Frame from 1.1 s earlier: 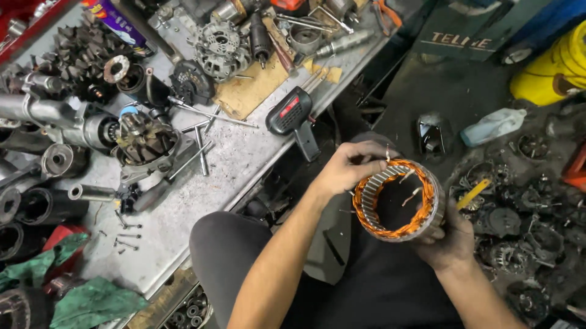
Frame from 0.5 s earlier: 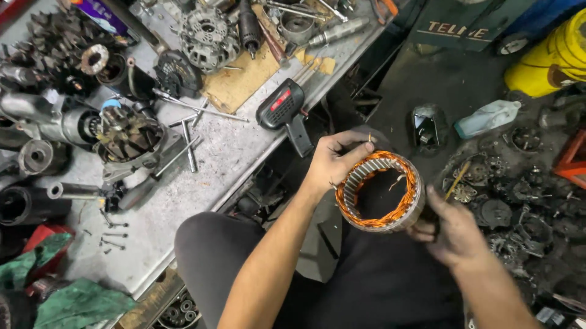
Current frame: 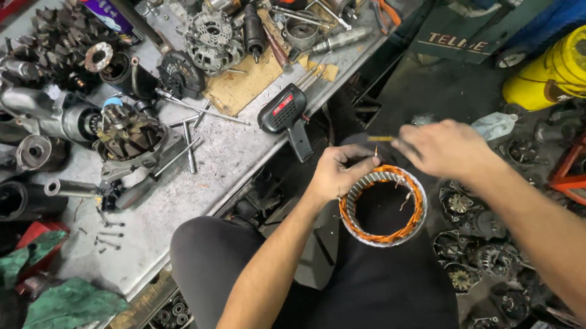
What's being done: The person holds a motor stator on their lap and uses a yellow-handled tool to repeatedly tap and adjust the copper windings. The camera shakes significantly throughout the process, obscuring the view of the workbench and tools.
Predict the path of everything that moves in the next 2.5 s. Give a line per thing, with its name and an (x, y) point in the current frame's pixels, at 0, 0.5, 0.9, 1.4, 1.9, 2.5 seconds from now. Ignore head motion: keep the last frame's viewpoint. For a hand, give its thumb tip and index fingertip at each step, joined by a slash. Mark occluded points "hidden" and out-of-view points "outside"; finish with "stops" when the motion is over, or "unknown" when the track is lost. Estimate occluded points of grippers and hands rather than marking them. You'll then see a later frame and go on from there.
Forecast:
copper-wound motor stator ring: (383, 206) (378, 204) (382, 217) (378, 221) (371, 216) (372, 216)
thin yellow blade tool: (383, 139) (376, 148) (384, 154) (393, 162) (388, 163) (389, 156)
left hand: (375, 162)/(376, 161) (369, 162)/(371, 157) (392, 181)/(391, 175) (382, 186)/(386, 180) (374, 178)/(380, 173) (374, 179)/(377, 170)
right hand: (401, 142)/(417, 141) (391, 153)/(386, 140) (387, 152)/(385, 143) (407, 164)/(422, 169) (405, 168)/(414, 168) (407, 159)/(428, 169)

